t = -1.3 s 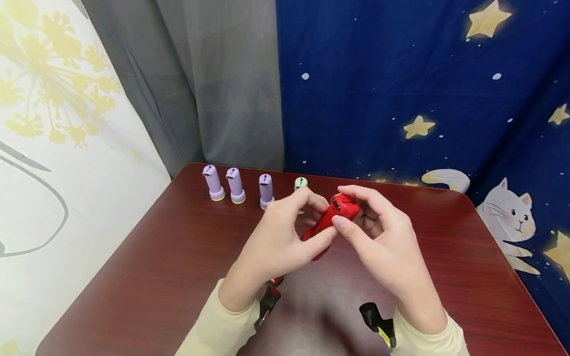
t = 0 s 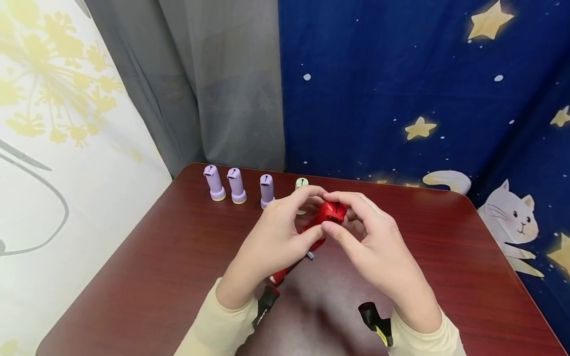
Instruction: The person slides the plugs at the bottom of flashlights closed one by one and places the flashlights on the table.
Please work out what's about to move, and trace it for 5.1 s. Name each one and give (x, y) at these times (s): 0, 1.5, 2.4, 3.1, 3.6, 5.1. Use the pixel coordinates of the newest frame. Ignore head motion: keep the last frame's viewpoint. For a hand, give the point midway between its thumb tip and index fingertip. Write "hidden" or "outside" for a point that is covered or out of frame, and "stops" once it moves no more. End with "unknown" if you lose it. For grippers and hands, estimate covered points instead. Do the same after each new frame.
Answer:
red flashlight: (326, 220) (342, 232) (358, 205) (345, 201) (345, 200) (349, 192)
red flashlight: (286, 271) (286, 271) (286, 271) (286, 271) (286, 271) (300, 237)
left hand: (324, 213) (320, 223) (292, 243) (287, 249) (285, 246) (282, 238)
right hand: (320, 214) (334, 213) (352, 192) (338, 187) (341, 186) (319, 211)

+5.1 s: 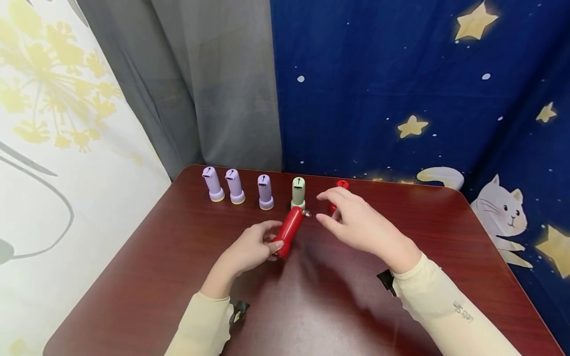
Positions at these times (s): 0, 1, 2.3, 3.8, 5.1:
red flashlight: (289, 231) (318, 212) (322, 208) stops
left hand: (279, 236) (300, 212) (321, 209) (322, 212) (320, 213)
right hand: (314, 209) (328, 189) (325, 207) (327, 209) (322, 215)

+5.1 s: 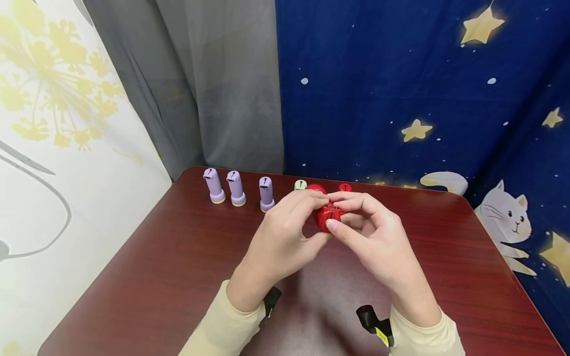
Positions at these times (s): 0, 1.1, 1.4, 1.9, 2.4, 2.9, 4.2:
red flashlight: (326, 212) (326, 211) (325, 212) (322, 213) (324, 215) (319, 226) (331, 220)
right hand: (327, 219) (322, 211) (319, 215) (328, 211) (329, 212) (325, 211) (335, 204)

